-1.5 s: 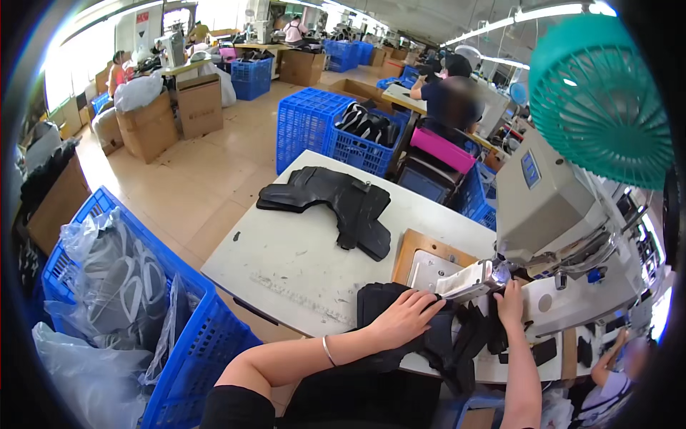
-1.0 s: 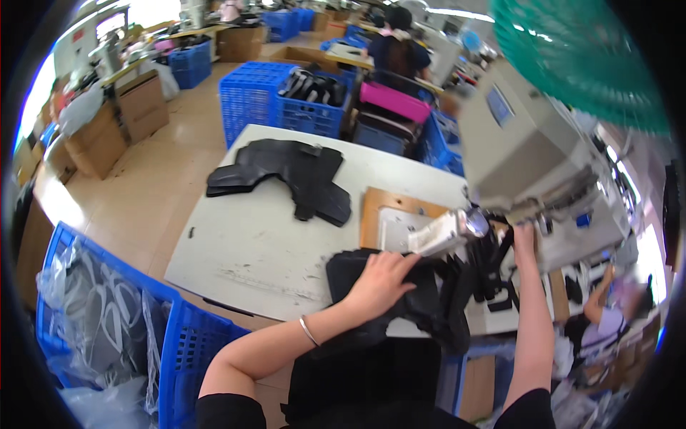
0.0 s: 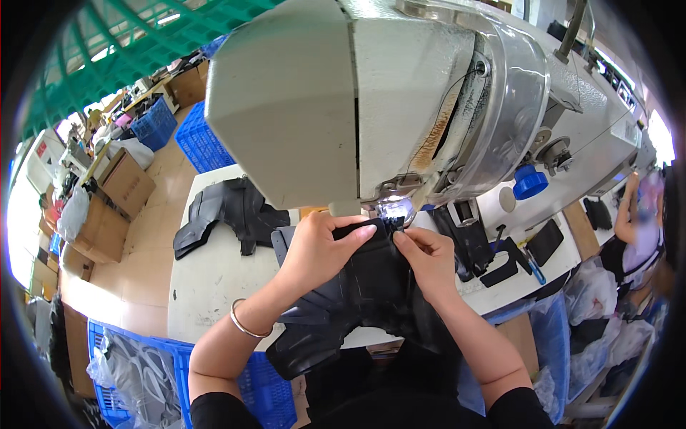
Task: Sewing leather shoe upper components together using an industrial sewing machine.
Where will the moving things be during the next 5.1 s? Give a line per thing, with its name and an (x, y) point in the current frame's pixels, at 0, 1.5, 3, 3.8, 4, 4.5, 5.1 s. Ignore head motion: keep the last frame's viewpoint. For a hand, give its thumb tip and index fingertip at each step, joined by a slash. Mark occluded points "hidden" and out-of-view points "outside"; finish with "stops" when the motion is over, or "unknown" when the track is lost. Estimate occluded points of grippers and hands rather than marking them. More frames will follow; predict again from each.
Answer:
black leather shoe upper: (362, 287) (364, 277) (360, 276) (362, 275) (360, 273) (364, 270) (375, 270)
narrow black leather strip: (408, 277) (397, 280) (399, 283) (404, 288) (404, 290) (403, 284) (412, 289)
left hand: (367, 233)/(361, 228) (374, 223)/(368, 208) (374, 224)/(370, 198) (380, 225)/(378, 202) (379, 225)/(378, 201) (371, 217)/(373, 197) (353, 277)/(367, 231)
right hand: (395, 236)/(393, 241) (392, 233)/(393, 246) (398, 225)/(410, 220) (398, 246)/(403, 217) (399, 243)/(403, 215) (400, 237)/(401, 212) (402, 240)/(438, 206)

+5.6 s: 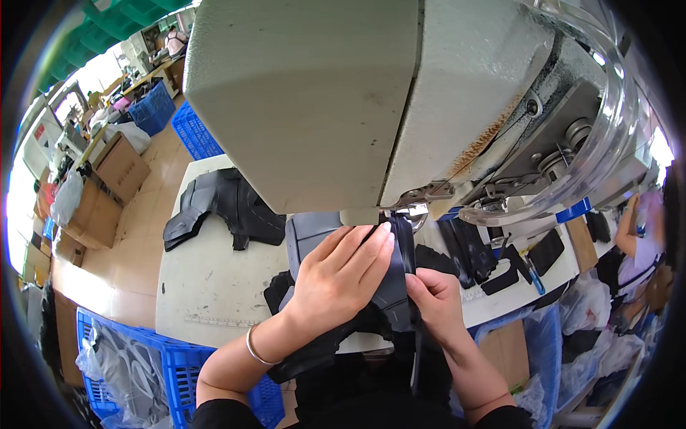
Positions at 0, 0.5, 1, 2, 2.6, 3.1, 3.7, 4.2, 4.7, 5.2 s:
black leather shoe upper: (386, 284) (389, 285) (385, 279) (391, 288) (392, 289) (392, 271) (389, 255) (393, 249) (395, 245) (418, 233)
narrow black leather strip: (413, 300) (413, 293) (412, 292) (414, 291) (415, 288) (416, 277) (415, 270) (416, 267) (406, 278) (402, 240)
left hand: (371, 265)/(387, 237) (373, 265)/(385, 239) (373, 246)/(380, 226) (382, 262)/(385, 258) (383, 258)/(386, 255) (373, 249)/(379, 242) (368, 243)/(377, 230) (370, 243)/(379, 231) (367, 246)/(382, 232) (374, 250)/(386, 236)
right hand: (402, 276)/(413, 301) (403, 274)/(412, 302) (402, 263)/(412, 289) (407, 276)/(420, 296) (407, 271)/(417, 296) (405, 254)/(398, 270) (405, 234)/(399, 250) (418, 240)/(413, 248) (432, 284)/(398, 294) (449, 228)/(438, 216)

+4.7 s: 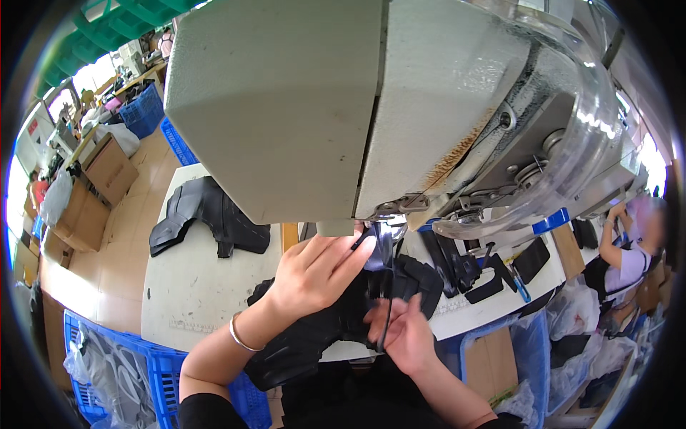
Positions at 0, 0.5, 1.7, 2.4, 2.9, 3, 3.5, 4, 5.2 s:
black leather shoe upper: (375, 255) (399, 244) (408, 250) (407, 254) (408, 254) (408, 253) (408, 250) (405, 251) (411, 240)
narrow black leather strip: (388, 287) (384, 250) (379, 259) (377, 260) (378, 261) (378, 260) (378, 260) (377, 258) (381, 242)
left hand: (347, 256)/(362, 242) (355, 260)/(366, 246) (345, 248)/(358, 245) (350, 254)/(363, 246) (353, 256)/(364, 242) (352, 255)/(363, 242) (353, 258)/(363, 239) (353, 261)/(366, 246) (354, 243)/(363, 234)
right hand: (414, 293)/(380, 303) (430, 238)/(419, 226) (382, 267)/(374, 259) (380, 266)/(372, 255) (382, 265)/(377, 256) (382, 265)/(377, 256) (383, 261)/(374, 259) (389, 268)/(372, 267) (444, 215)/(435, 220)

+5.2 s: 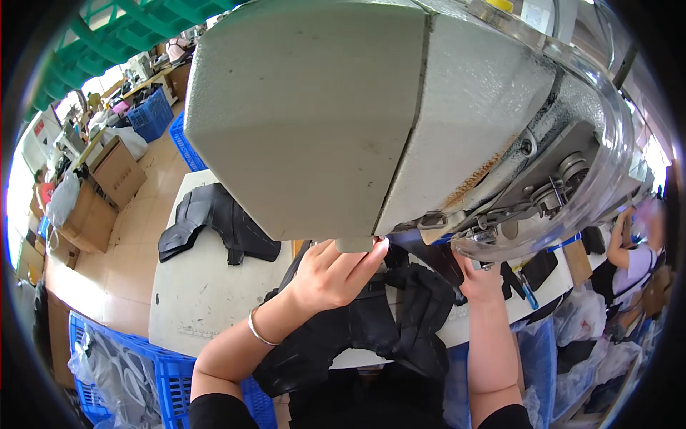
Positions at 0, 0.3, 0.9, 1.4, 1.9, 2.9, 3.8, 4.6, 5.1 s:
black leather shoe upper: (423, 249) (416, 249) (398, 242) (392, 246) (387, 256) (415, 263) (400, 261) (402, 257) (412, 293)
narrow black leather strip: (393, 251) (394, 253) (385, 251) (380, 254) (393, 254) (424, 254) (429, 245) (414, 270) (404, 285)
left hand: (367, 252)/(376, 243) (368, 252)/(379, 242) (364, 250)/(376, 243) (359, 249)/(367, 243) (368, 260)/(367, 240) (367, 262)/(381, 250) (369, 259)/(382, 242) (382, 274)/(371, 253) (408, 295)/(433, 285)
right hand: (455, 223)/(447, 228) (424, 249)/(421, 241) (449, 200)/(435, 194) (407, 203)/(402, 188) (421, 258)/(414, 241) (442, 256)/(427, 238) (438, 243)/(425, 224) (473, 244)/(463, 242) (428, 343)/(421, 338)

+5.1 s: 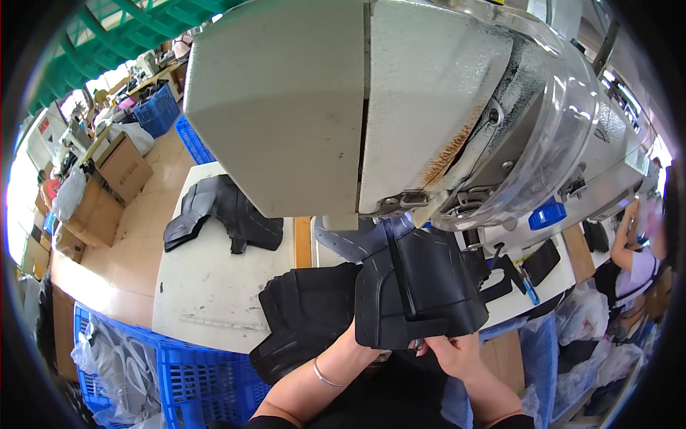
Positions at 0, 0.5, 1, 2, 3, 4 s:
black leather shoe upper: (409, 281) (406, 285) (397, 291) (395, 286) stops
left hand: (404, 282)/(430, 274) (397, 275)/(415, 262) (383, 263)/(389, 264) (365, 252)/(372, 233) (365, 265)/(376, 251) (359, 247)/(370, 234)
right hand: (424, 332)/(418, 327) (402, 353)/(401, 340) (404, 246)/(429, 261) (402, 245)/(405, 254) (406, 244)/(408, 256) (404, 235)/(402, 222)

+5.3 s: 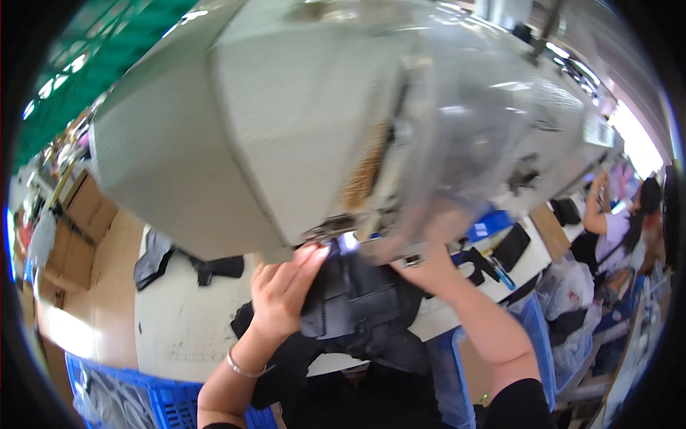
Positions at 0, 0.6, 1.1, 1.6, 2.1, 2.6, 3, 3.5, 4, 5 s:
black leather shoe upper: (359, 287) (377, 270) (362, 275) (362, 281) (364, 280) (365, 284) (365, 279) (359, 274) (361, 271) (362, 267)
narrow black leather strip: (349, 281) (301, 274) (343, 271) (349, 274) (349, 275) (346, 275) (343, 271) (341, 266) (347, 266) (339, 258)
left hand: (310, 285)/(317, 255) (316, 281)/(303, 254) (332, 296)/(297, 265) (319, 281)/(329, 264) (323, 281)/(328, 269) (319, 279)/(327, 269) (317, 270)/(325, 257) (314, 270)/(318, 251) (321, 287)/(328, 272) (318, 270)/(324, 260)
right hand: (381, 239)/(386, 227) (345, 314)/(353, 293) (362, 301)/(362, 288) (363, 303)/(370, 290) (365, 304)/(369, 291) (363, 303)/(366, 294) (360, 295)/(360, 286) (353, 288)/(358, 273) (363, 285)/(364, 274) (354, 271)/(352, 266)

